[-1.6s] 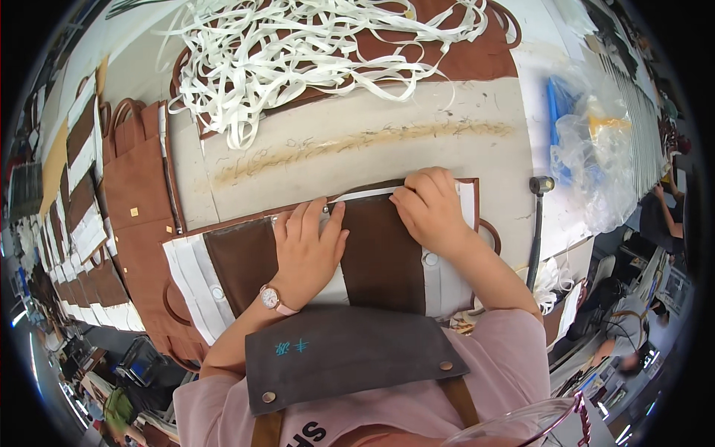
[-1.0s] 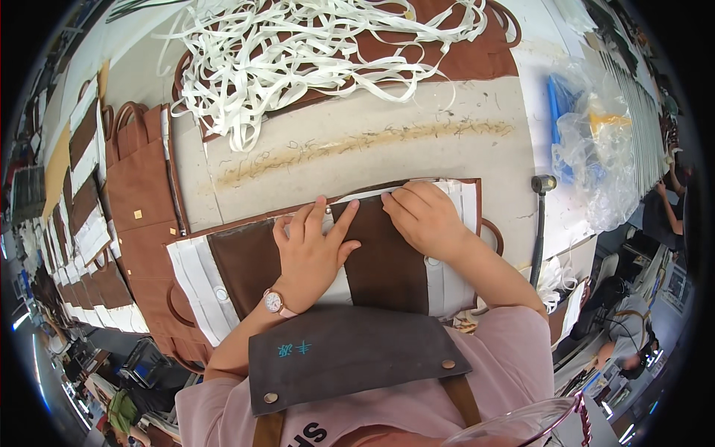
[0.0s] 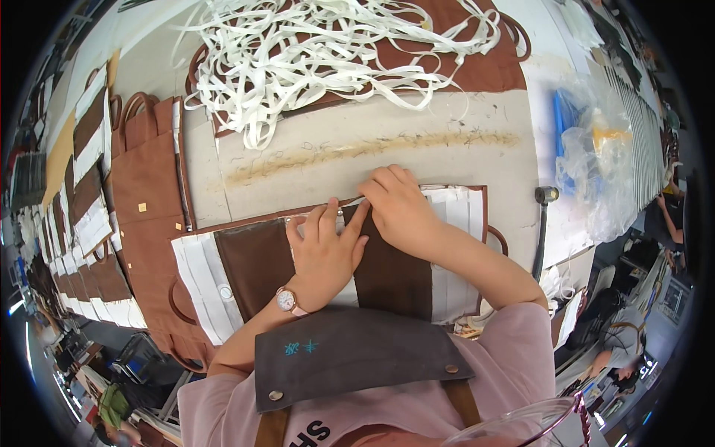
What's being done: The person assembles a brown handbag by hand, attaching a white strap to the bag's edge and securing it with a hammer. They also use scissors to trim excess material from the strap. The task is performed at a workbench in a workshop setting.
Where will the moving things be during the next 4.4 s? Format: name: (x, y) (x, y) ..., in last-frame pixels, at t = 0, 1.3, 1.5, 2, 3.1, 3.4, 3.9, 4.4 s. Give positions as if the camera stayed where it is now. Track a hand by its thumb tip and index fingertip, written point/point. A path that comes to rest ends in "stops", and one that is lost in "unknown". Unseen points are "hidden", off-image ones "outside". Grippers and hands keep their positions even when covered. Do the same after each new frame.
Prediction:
left hand: (358, 237)/(363, 205) (352, 237)/(352, 206) (350, 238)/(353, 207) (364, 239)/(372, 208) (348, 233)/(358, 202) (377, 238)/(391, 209) (387, 231)/(403, 201) (362, 237)/(374, 206)
right hand: (377, 205)/(367, 195) (378, 225)/(370, 212) (379, 224)/(367, 207) (406, 199)/(399, 192) (402, 215)/(399, 208) (415, 194)/(414, 187) (423, 209)/(416, 201) (422, 213)/(402, 198)

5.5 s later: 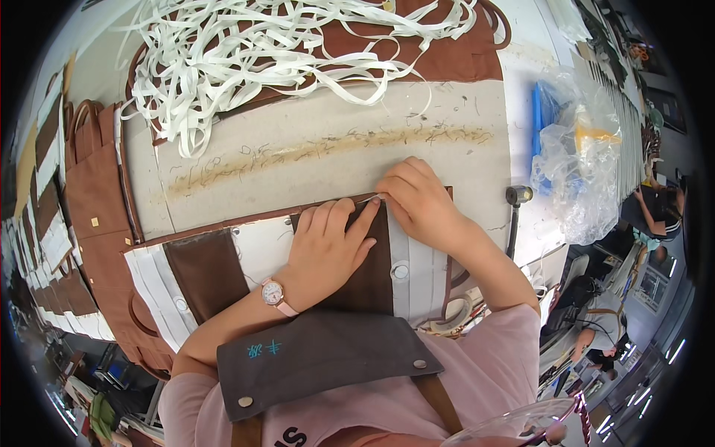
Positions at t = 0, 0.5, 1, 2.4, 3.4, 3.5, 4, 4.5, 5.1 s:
left hand: (365, 244)/(375, 205) (361, 242)/(368, 203) (345, 238)/(353, 205) (382, 245)/(399, 203) (379, 246)/(390, 203) (377, 244)/(386, 201) (368, 237)/(382, 201) (391, 249)/(414, 215) (403, 242)/(419, 198)
right hand: (387, 198)/(382, 190) (396, 214)/(384, 207) (389, 218)/(379, 207) (416, 205)/(413, 194) (415, 221)/(408, 199) (414, 221)/(407, 199) (412, 219)/(406, 201) (432, 207)/(437, 194) (433, 199)/(437, 189)

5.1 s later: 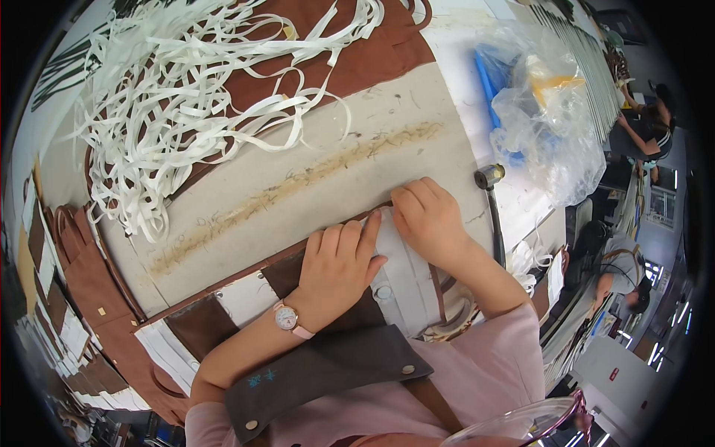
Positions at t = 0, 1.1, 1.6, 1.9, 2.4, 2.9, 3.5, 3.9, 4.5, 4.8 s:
small hammer with black handle: (495, 213) (495, 213) (495, 213) (495, 213) (495, 213) (495, 213) (495, 213) (495, 213) (469, 214) (420, 229)
left hand: (379, 261)/(380, 215) (375, 257)/(377, 217) (375, 261)/(377, 218) (374, 259)/(378, 218) (373, 261)/(374, 219) (369, 261)/(369, 219) (363, 254)/(366, 219) (357, 259)/(364, 222) (357, 295)/(359, 257) (363, 294)/(365, 259)
right hand: (397, 210)/(397, 199) (391, 215)/(385, 202) (395, 233)/(389, 215) (400, 233)/(393, 214) (394, 235)/(382, 210) (394, 239)/(382, 213) (392, 243)/(387, 212) (402, 234)/(395, 205) (466, 220)/(459, 219) (421, 226)/(434, 226)

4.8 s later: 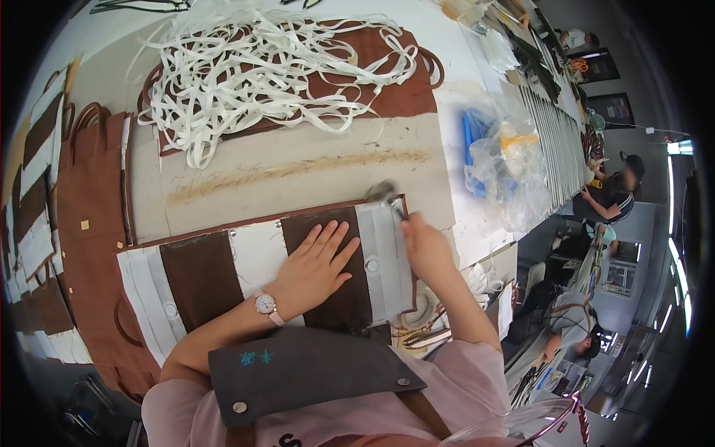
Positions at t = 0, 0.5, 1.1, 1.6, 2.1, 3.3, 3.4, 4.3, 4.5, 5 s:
small hammer with black handle: (406, 221) (399, 226) (335, 234) (344, 219) (261, 229) (285, 285) (252, 297) (146, 274) (172, 282) (469, 244)
left hand: (346, 276)/(356, 242) (345, 272)/(353, 242) (310, 301)/(318, 264) (313, 296)/(321, 261) (318, 293)/(320, 261) (198, 292)/(178, 260) (188, 291)/(167, 260) (193, 290)/(170, 262) (183, 300)/(168, 274) (108, 308)/(100, 287)
right hand: (405, 221)/(413, 227) (394, 230)/(412, 231) (330, 237)/(353, 242) (343, 225)/(365, 236) (270, 232)/(299, 236) (300, 270)/(315, 276) (271, 271)/(288, 274) (176, 241)/(201, 234) (199, 238)/(225, 231) (464, 241)/(469, 244)

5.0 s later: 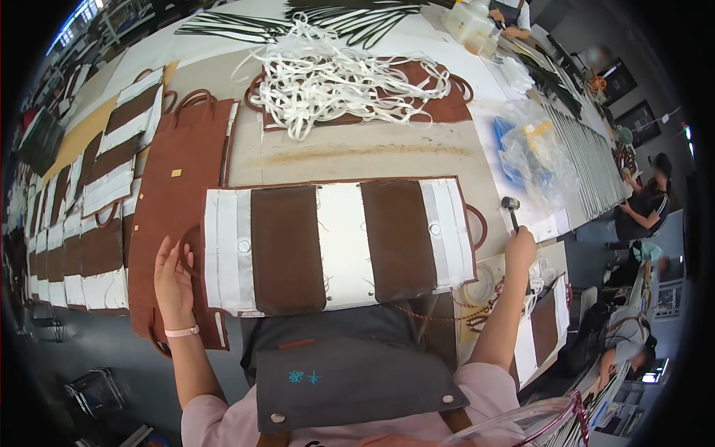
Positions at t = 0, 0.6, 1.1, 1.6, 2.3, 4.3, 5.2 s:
brown handbag panel with striped lining: (345, 245) (350, 253) (333, 187) (326, 249) (343, 220) (347, 203) (363, 216)
left hand: (172, 252)/(169, 237) (253, 297)/(243, 179) (150, 240)/(161, 217) (175, 235)/(184, 228) (187, 223)/(188, 215) (194, 198)/(196, 187) (204, 240)/(208, 231)
right hand: (513, 232)/(518, 235) (228, 284)/(235, 206) (648, 222)/(638, 156) (481, 230)/(478, 211) (512, 196)/(505, 195) (487, 181)/(486, 179) (491, 215)/(487, 208)

